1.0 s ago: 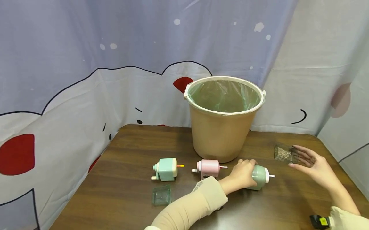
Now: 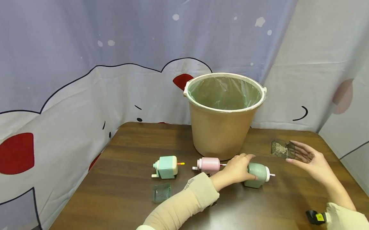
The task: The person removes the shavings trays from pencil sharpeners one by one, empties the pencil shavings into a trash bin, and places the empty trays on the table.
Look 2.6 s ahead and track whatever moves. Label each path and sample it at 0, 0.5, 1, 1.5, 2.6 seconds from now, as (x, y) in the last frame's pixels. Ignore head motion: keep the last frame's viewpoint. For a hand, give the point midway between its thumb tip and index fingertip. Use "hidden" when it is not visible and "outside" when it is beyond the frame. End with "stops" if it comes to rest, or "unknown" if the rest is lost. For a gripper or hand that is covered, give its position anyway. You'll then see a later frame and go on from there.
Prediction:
clear gray-green shavings tray: (283, 149) (283, 147) (270, 146) (251, 146) (238, 141)
left hand: (253, 166) (237, 152) (208, 142) (190, 136) (189, 90)
right hand: (283, 149) (284, 148) (271, 146) (253, 145) (242, 140)

